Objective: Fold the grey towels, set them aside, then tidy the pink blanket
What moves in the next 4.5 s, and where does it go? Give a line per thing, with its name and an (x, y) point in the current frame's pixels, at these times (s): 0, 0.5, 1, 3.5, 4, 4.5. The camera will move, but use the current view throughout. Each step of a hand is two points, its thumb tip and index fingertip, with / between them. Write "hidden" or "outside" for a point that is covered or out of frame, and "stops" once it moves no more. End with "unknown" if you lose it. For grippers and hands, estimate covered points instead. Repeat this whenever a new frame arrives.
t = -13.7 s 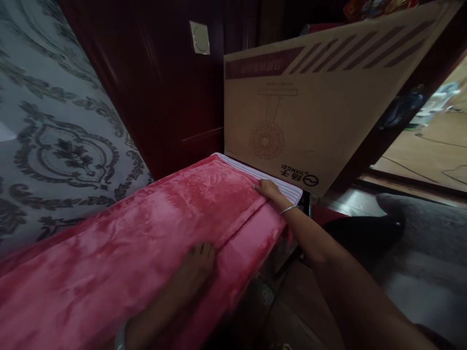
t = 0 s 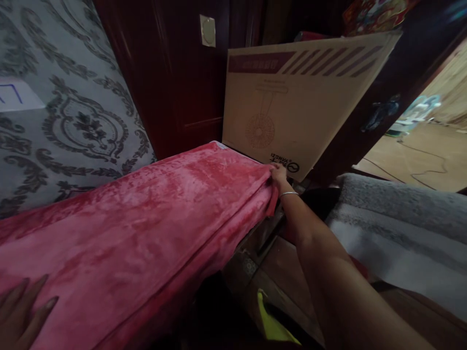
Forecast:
pink fleece blanket: (124, 243) (126, 238) (137, 231) (147, 216) (135, 222) (127, 225)
right hand: (270, 169)/(270, 164) (272, 174)/(271, 171) (237, 171)/(232, 171) (266, 170)/(270, 172) (273, 169)/(274, 171) (274, 170)/(276, 168)

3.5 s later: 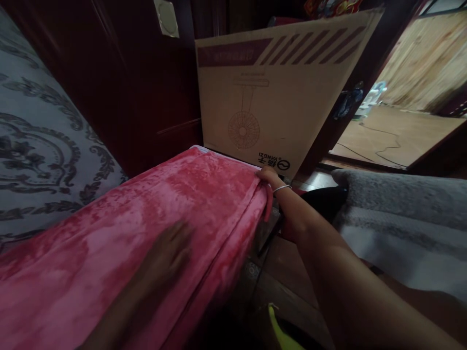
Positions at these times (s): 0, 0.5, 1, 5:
pink fleece blanket: (124, 253) (109, 266) (96, 274) (138, 294)
left hand: (186, 252)/(194, 232) (194, 255)/(198, 236) (196, 255)/(199, 237) outside

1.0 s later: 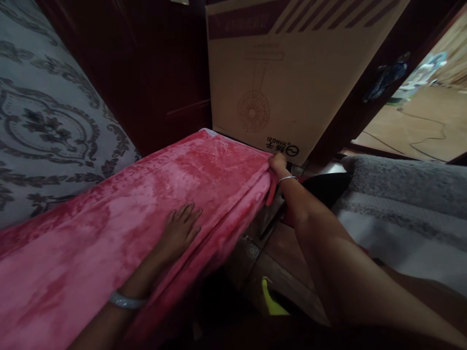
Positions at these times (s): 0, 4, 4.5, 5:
pink fleece blanket: (117, 233) (147, 248) (130, 264) (145, 252)
left hand: (197, 226)/(201, 212) outside unknown

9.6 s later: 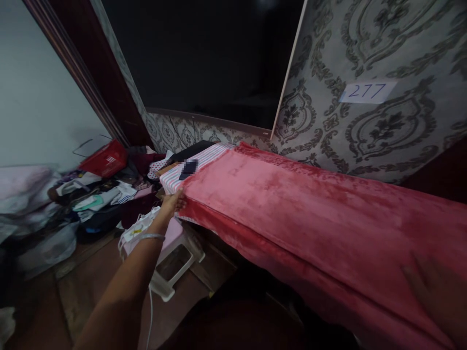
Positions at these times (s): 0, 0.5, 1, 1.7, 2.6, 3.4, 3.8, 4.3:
pink fleece blanket: (321, 219) (348, 227) (384, 237) (400, 246) (399, 250) (401, 247) (402, 247) (416, 254)
left hand: (184, 187)/(184, 198) (192, 180)/(189, 182) (236, 166)/(236, 165) (290, 233)/(302, 231) (303, 257)/(325, 260) (304, 256)/(331, 257) (309, 260)/(334, 263) (300, 251)/(312, 247)

